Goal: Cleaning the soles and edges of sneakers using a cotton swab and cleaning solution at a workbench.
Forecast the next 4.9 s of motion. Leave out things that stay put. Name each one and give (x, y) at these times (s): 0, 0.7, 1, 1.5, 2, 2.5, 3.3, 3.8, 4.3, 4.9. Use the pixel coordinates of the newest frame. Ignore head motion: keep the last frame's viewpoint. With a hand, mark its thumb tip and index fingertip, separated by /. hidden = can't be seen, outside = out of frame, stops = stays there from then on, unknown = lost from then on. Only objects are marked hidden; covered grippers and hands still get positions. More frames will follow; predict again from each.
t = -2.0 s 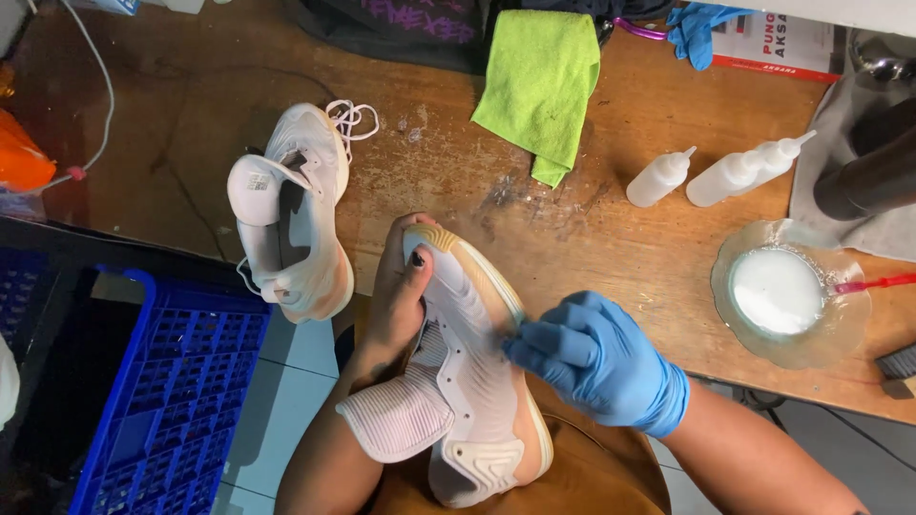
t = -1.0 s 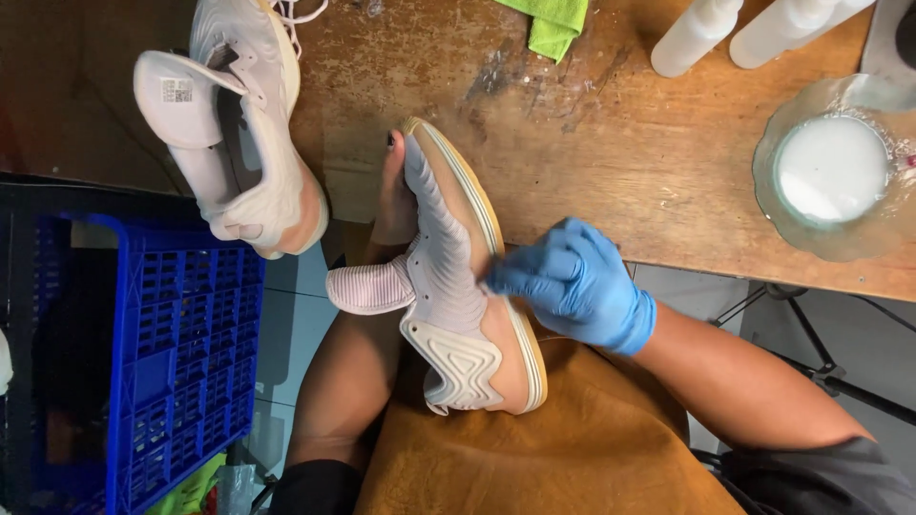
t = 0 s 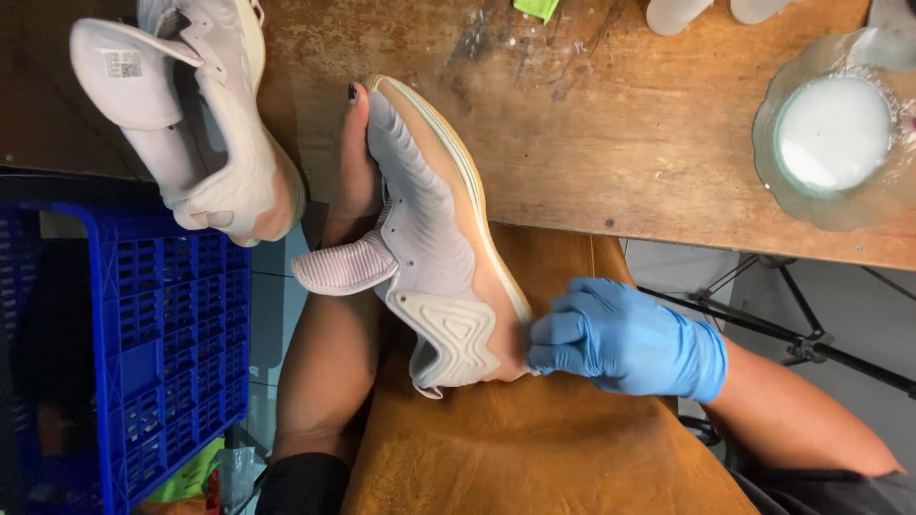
white and peach sneaker: (437, 250) (395, 60) (410, 51) (395, 63) (386, 61) (383, 74) (374, 97) (376, 109) (373, 113) (378, 78)
small white cotton swab: (531, 365) (547, 100) (524, 157) (524, 124) (506, 120) (498, 81) (478, 97) (477, 90) (583, 162) (613, 204)
left hand: (355, 97)/(375, 77) outside outside outside outside outside outside (282, 6)/(275, 29) (293, 11)/(282, 31) outside
right hand: (559, 345)/(529, 360) (557, 95)/(554, 98) (528, 152)/(528, 157) (535, 117)/(528, 131) (521, 117)/(512, 127) (507, 65)/(502, 71) (499, 90)/(489, 95) (494, 76)/(489, 85) (584, 150)/(584, 169) (619, 203)/(611, 205)

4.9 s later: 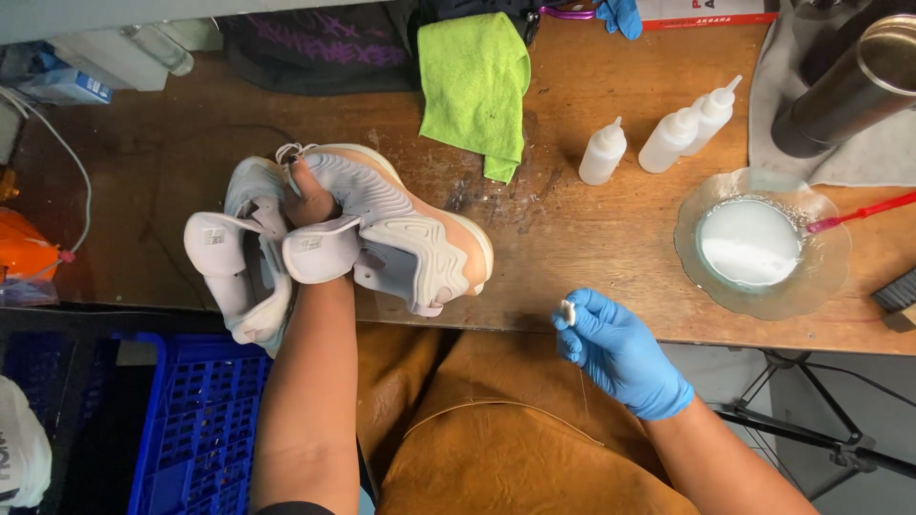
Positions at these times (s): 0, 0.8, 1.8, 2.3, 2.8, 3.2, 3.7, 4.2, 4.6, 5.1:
white and peach sneaker: (386, 229) (408, 187) (399, 228) (406, 234) (415, 252) (404, 308) (407, 295) stops
small white cotton swab: (568, 310) (565, 334) (511, 219) (509, 206) (506, 191) (479, 229) (482, 237) (481, 256) stops
left hand: (333, 160)/(320, 170) (315, 136)/(302, 143) (289, 247)/(290, 225) (296, 264)/(304, 253) (339, 333)/(341, 296) (377, 423)/(335, 382) (362, 423)/(338, 385) (376, 428)/(346, 373) (370, 424)/(340, 371) (361, 421)/(333, 375)
right hand: (573, 309)/(566, 311) (566, 337)/(565, 327) (514, 221)/(515, 210) (516, 210)/(513, 211) (511, 193)/(508, 191) (485, 229)/(478, 229) (501, 233)/(487, 231) (496, 258)/(483, 251) (499, 262)/(477, 255) (494, 255)/(478, 247)

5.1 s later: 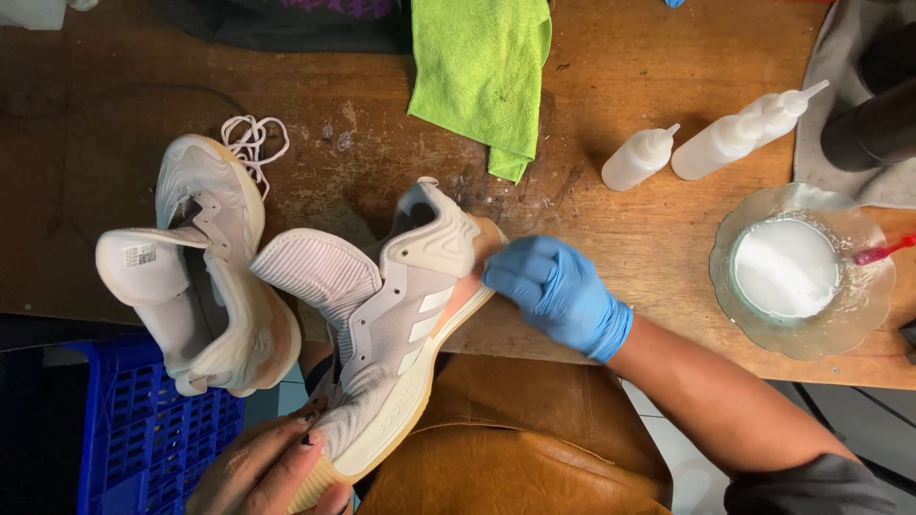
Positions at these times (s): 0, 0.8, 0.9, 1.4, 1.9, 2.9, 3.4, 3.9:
white and peach sneaker: (398, 332) (394, 328) (395, 329) (394, 331) (388, 329) (385, 361) (398, 382) (397, 384)
small white cotton swab: (484, 278) (470, 263) (479, 246) (475, 245) (470, 242) (500, 257) (476, 306) (483, 311)
left hand: (344, 485)/(308, 435) (339, 487)/(306, 438) (341, 495)/(308, 440) (336, 485)/(309, 430) (332, 478)/(300, 430) (357, 512)/(287, 485) (342, 508)/(344, 489) (342, 509)/(339, 497)
right hand: (503, 279)/(485, 271) (498, 259)/(474, 258) (503, 235)/(482, 241) (496, 237)/(478, 238) (494, 233)/(474, 238) (512, 251)/(505, 252) (486, 312)/(479, 301) (502, 308)/(487, 308)

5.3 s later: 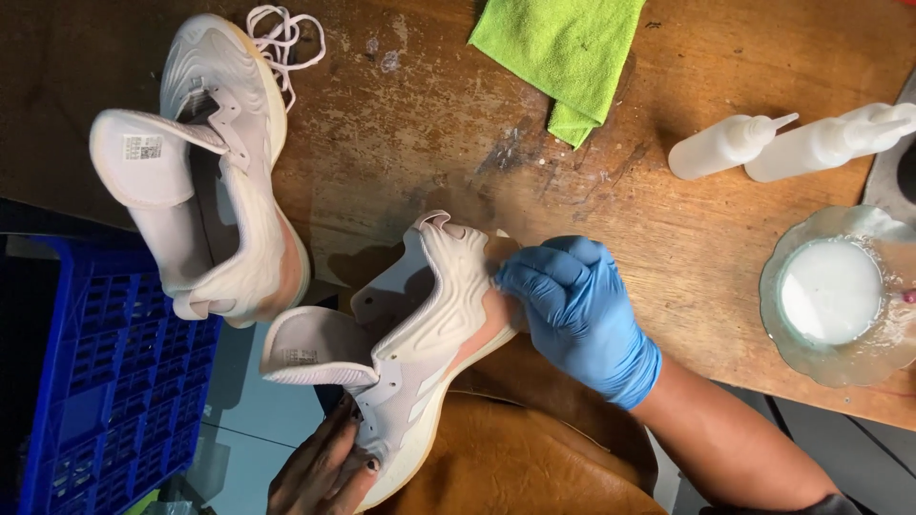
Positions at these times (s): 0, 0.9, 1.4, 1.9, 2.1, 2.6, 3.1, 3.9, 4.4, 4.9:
white and peach sneaker: (415, 346) (445, 372) (468, 361) (464, 358) (470, 357) (483, 357) (482, 357) (465, 359) (462, 361) (447, 378)
small white cotton swab: (497, 282) (513, 276) (536, 274) (522, 313) (521, 287) (538, 306) (532, 272) (510, 262) (520, 274) (522, 306)
left hand: (375, 477)/(373, 456) (468, 366)/(395, 305) (483, 327)/(494, 266) (474, 322)/(487, 278) (474, 321)/(484, 293) (485, 327)/(498, 301) (486, 327)/(500, 308) (476, 329)/(493, 309) (480, 328)/(490, 320) (451, 324)/(451, 321)
right hand: (515, 277)/(500, 272) (531, 283)/(520, 271) (544, 279)/(539, 266) (543, 307)/(529, 306) (546, 281)/(528, 276) (563, 302)/(544, 304) (555, 263)/(539, 264) (519, 252)/(514, 251) (547, 265)/(526, 268) (548, 301)/(516, 312)

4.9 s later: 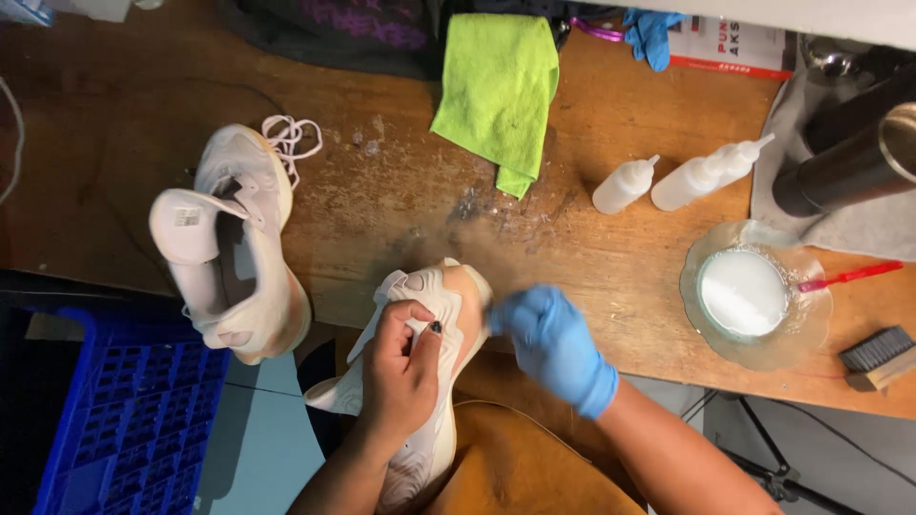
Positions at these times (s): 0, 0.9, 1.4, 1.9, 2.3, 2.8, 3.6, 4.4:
white and peach sneaker: (426, 365) (361, 211) (353, 172) (379, 133) (358, 91) (344, 93) stops
small white cotton swab: (488, 318) (572, 293) (582, 303) (576, 300) (573, 312) (571, 290) (654, 138) (650, 143)
left hand: (430, 332)/(429, 328) (379, 109)/(358, 62) (351, 64)/(334, 29) (415, 72)/(423, 58) (381, 94)/(416, 100) (356, 138)/(394, 135) (412, 376)/(454, 339) (427, 365)/(457, 336)
right hand: (509, 312)/(483, 322) (582, 293)/(572, 286) (587, 309)/(591, 299) (579, 311)/(576, 290) (579, 323)/(579, 309) (573, 301)/(570, 292) (662, 153)/(653, 151) (653, 158)/(653, 151)

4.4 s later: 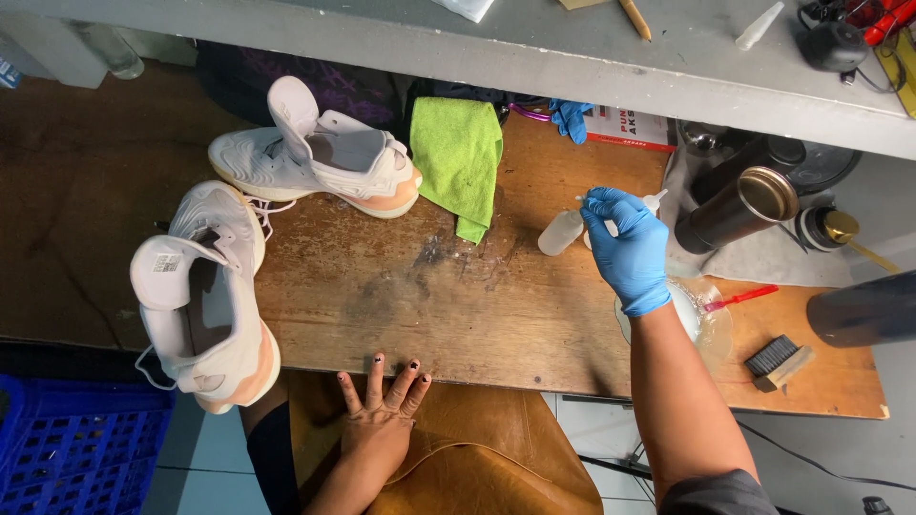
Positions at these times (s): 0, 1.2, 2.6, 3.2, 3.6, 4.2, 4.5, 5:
white and peach sneaker: (208, 295) (208, 295) (223, 305) (380, 335) (402, 320) (406, 337) (412, 318) (417, 362)
small white cotton swab: (581, 199) hidden hidden hidden hidden (521, 292) (496, 305) (502, 345)
translucent squeeze bottle: (561, 232) (494, 334) (549, 226) (560, 217) stops
left hand: (398, 409)/(429, 375) (370, 406)/(362, 419) (230, 293)/(207, 307) (408, 367)/(384, 369) (443, 348)/(453, 332) (311, 465)/outside (463, 376)/(414, 339) (390, 396)/(399, 377)
right hand: (585, 210)/(584, 205) (515, 285)/(507, 277) (573, 198)/(566, 195) (579, 188)/(577, 175) (566, 221)/(570, 211) (524, 299)/(524, 290) (500, 306)/(493, 298) (505, 347)/(503, 335)

